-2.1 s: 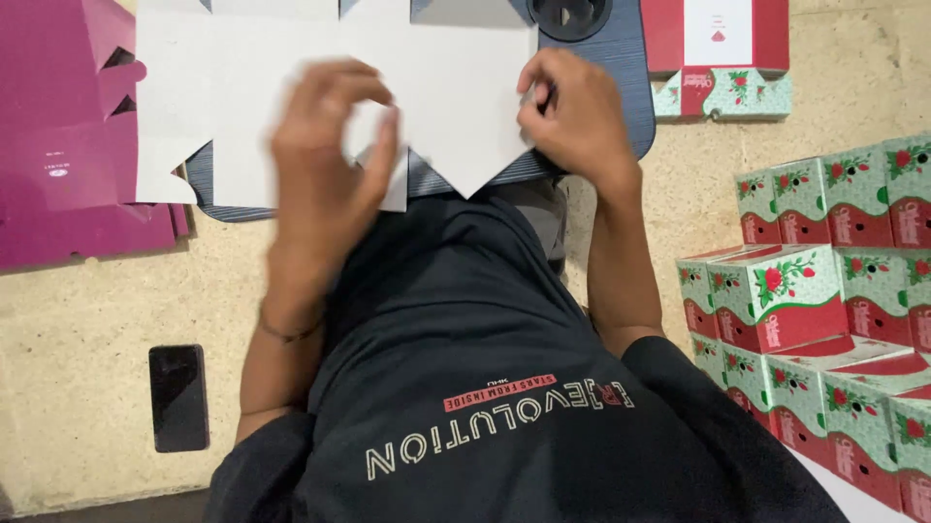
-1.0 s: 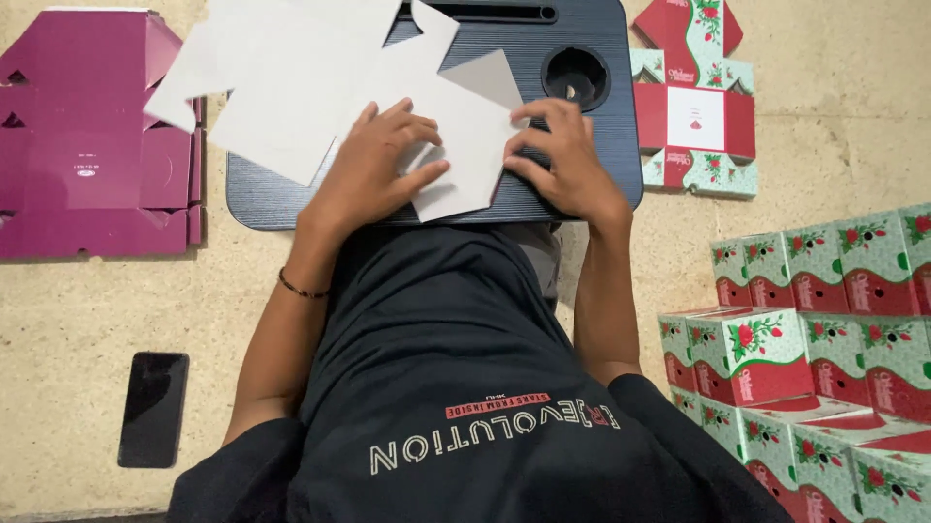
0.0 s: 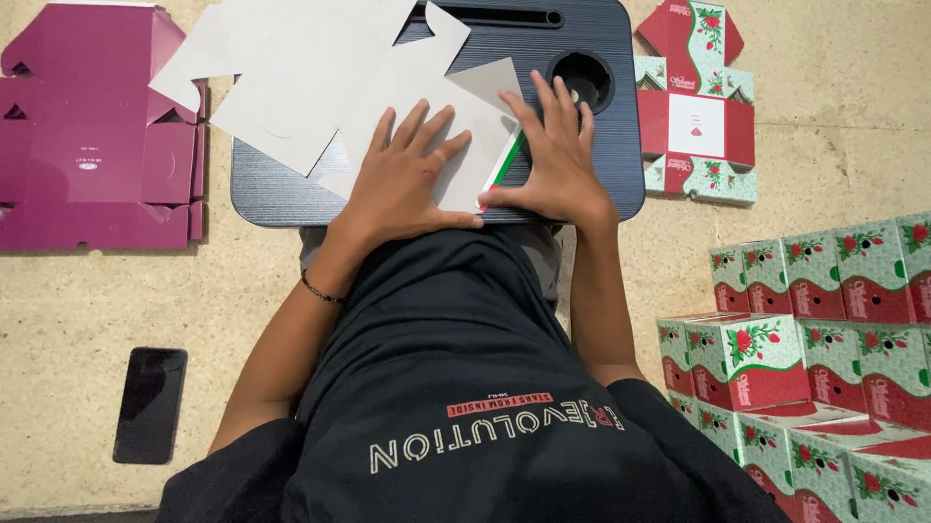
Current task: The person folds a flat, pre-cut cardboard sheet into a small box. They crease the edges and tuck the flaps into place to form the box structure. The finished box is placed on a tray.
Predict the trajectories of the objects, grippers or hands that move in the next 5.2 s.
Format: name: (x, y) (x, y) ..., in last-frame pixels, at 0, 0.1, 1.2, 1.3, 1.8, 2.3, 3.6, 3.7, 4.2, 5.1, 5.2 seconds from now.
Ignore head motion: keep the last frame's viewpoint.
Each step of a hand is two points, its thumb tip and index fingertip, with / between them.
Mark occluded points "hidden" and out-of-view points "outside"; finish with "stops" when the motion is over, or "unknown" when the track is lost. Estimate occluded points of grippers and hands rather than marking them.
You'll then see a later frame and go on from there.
red and green floral cardboard box blank: (352, 87) (351, 87) (352, 87) (351, 87) (351, 87) (353, 87) (425, 69) (418, 58) (410, 127) stops
left hand: (481, 226)/(468, 132) (481, 227)/(468, 131) (480, 223)/(467, 136) (480, 224)/(467, 135) (480, 222)/(467, 135) (440, 225)/(438, 184) (454, 168)/(461, 156) (442, 145)/(450, 136) (395, 118)/(402, 110) (452, 188)/(443, 113) (452, 188)/(442, 114)
right hand: (477, 194)/(503, 91) (496, 156)/(517, 82) (478, 193)/(500, 94) (495, 159)/(514, 85) (480, 185)/(502, 92) (520, 127)/(521, 86) (538, 112)/(551, 81) (546, 103)/(562, 75) (507, 141)/(518, 110) (494, 146)/(518, 84) (510, 130)/(528, 83)

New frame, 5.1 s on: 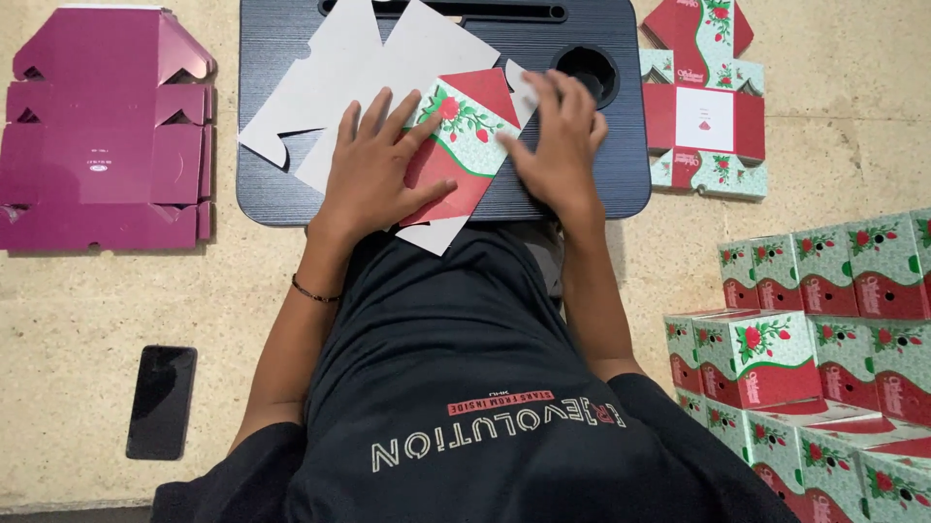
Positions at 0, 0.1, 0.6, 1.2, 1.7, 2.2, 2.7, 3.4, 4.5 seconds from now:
red and green floral cardboard box blank: (407, 123) (408, 123) (408, 124) (409, 124) (408, 124) (397, 86) (446, 122) (428, 112) (426, 113)
left hand: (456, 184)/(445, 110) (455, 185)/(444, 110) (455, 185)/(444, 110) (456, 188)/(437, 109) (457, 188)/(437, 110) (428, 152)/(441, 133) (401, 128)/(393, 124) (435, 151)/(421, 117) (456, 161)/(455, 121)
right hand: (497, 142)/(521, 79) (513, 125)/(531, 78) (513, 127)/(529, 79) (507, 133)/(528, 76) (521, 120)/(546, 75) (547, 104)/(570, 66) (542, 123)/(579, 74) (502, 157)/(487, 139) (487, 159)/(482, 64)

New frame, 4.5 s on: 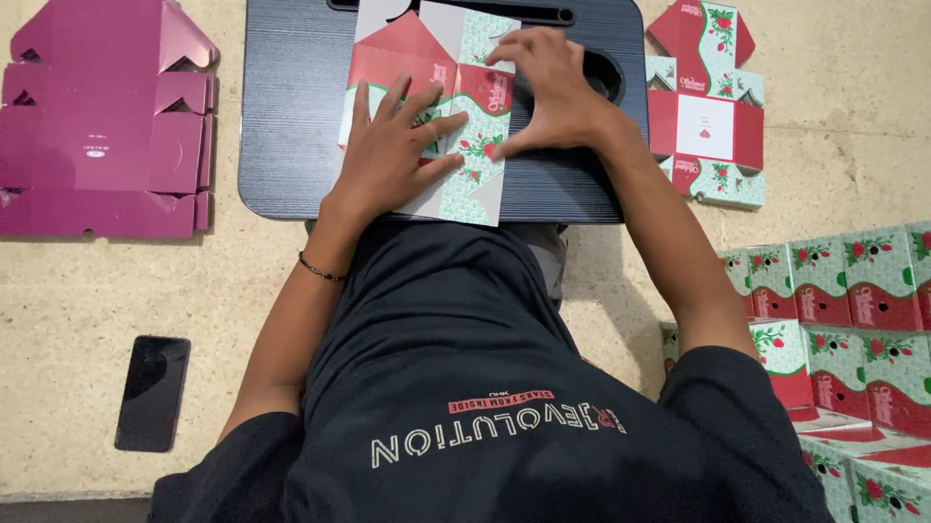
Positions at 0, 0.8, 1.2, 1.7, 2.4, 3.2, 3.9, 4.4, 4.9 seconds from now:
red and green floral cardboard box blank: (433, 110) (432, 110) (432, 111) (432, 112) (432, 109) (424, 87) (435, 107) (449, 114) (446, 112)
left hand: (462, 160)/(461, 120) (459, 159)/(461, 121) (459, 159)/(460, 121) (459, 158)/(460, 120) (406, 97)/(395, 104) (335, 95)/(329, 129) (359, 104)/(350, 63) (436, 135)/(368, 74) (433, 135)/(363, 71)
right hand: (493, 158)/(491, 64) (501, 86)/(521, 15) (494, 124)/(503, 32) (494, 148)/(488, 47) (446, 229)/(481, 143) (484, 108)/(474, 59) (430, 162)/(417, 126) (496, 175)/(497, 78) (495, 172)/(499, 68)

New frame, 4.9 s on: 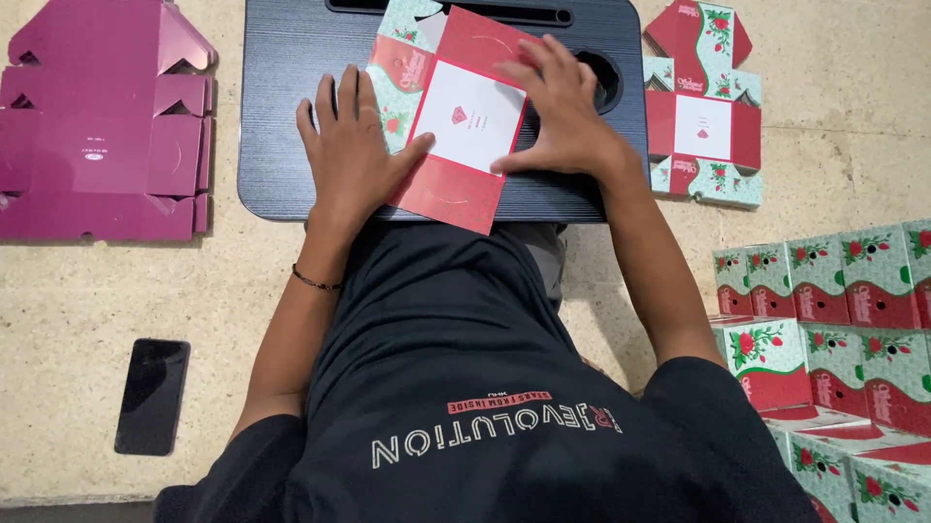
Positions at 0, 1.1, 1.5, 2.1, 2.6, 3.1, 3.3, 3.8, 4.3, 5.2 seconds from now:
red and green floral cardboard box blank: (445, 113) (442, 112) (443, 112) (442, 111) (413, 108) (453, 84) (490, 81) (489, 78) (489, 78) (484, 72)
left hand: (432, 136)/(361, 72) (431, 135)/(358, 71) (431, 136)/(357, 71) (408, 139)/(356, 86) (383, 102)/(409, 82) (582, 37)/(579, 6) (575, 33)/(578, 17) (442, 176)/(439, 165) (415, 187)/(411, 195) (421, 180)/(440, 151)
right hand: (494, 173)/(498, 69) (494, 166)/(499, 68) (508, 116)/(513, 62) (524, 95)/(535, 48) (581, 93)/(537, 120) (621, 98)/(588, 113) (582, 109)/(579, 101) (487, 175)/(492, 144) (445, 182)/(445, 160) (481, 125)/(490, 99)

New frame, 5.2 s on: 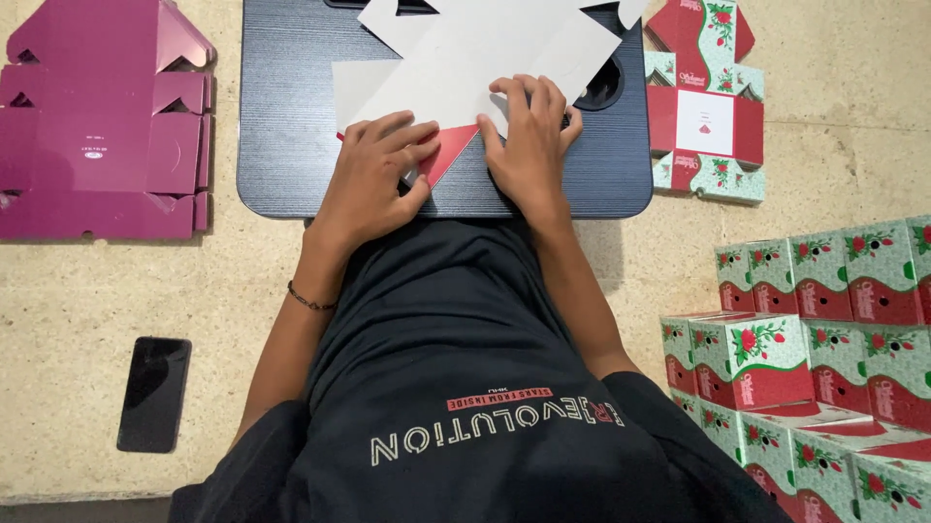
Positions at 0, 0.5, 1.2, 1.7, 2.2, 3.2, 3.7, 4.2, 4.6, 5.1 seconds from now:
red and green floral cardboard box blank: (484, 67) (483, 66) (482, 67) (484, 66) (483, 67) (484, 67) (482, 68) (499, 78) (506, 81) (508, 83)
left hand: (422, 177)/(440, 147) (427, 178)/(441, 147) (431, 169)/(436, 151) (420, 170)/(436, 153) (419, 170)/(434, 154) (419, 170)/(435, 152) (438, 175)/(431, 154) (425, 196)/(433, 162) (443, 189)/(453, 144) (471, 197)/(471, 138)
right hand: (482, 120)/(491, 94) (494, 118)/(477, 105) (451, 167)/(451, 169) (485, 162)/(469, 152) (479, 184)/(456, 169) (458, 209)/(430, 195) (554, 135)/(569, 95) (534, 147)/(549, 108) (485, 172)/(477, 139) (512, 158)/(508, 132)

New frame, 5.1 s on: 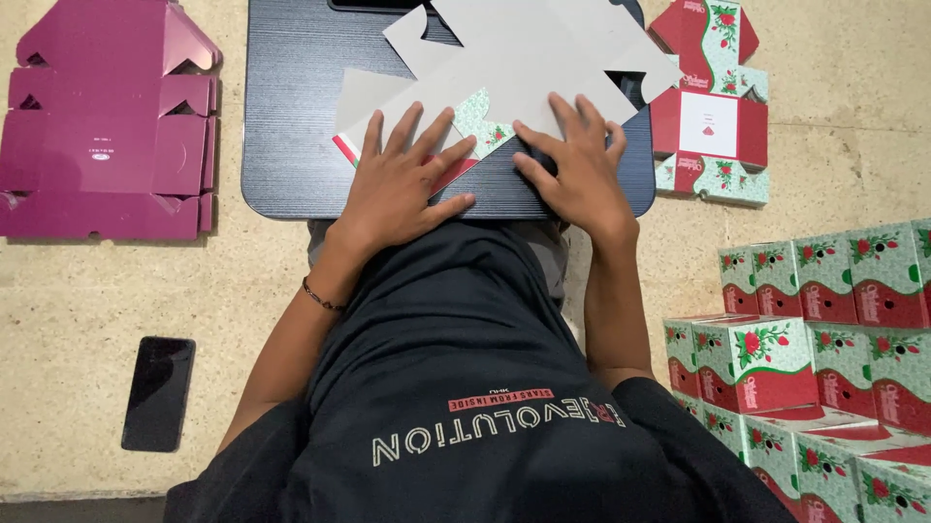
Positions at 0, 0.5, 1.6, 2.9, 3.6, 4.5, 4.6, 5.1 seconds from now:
red and green floral cardboard box blank: (509, 84) (504, 83) (501, 81) (491, 95) (458, 114) (455, 110) (451, 109) (447, 100)
left hand: (473, 198)/(473, 139) (466, 195)/(464, 143) (464, 194)/(463, 138) (449, 173)/(441, 167) (481, 189)/(486, 137) (464, 163)/(469, 121) (473, 181)/(467, 120) (459, 164)/(467, 120)
right hand: (513, 159)/(510, 133) (492, 174)/(491, 144) (498, 168)/(500, 128) (530, 136)/(550, 88) (545, 119)/(559, 116) (475, 200)/(481, 150) (498, 180)/(510, 131) (478, 190)/(496, 131)

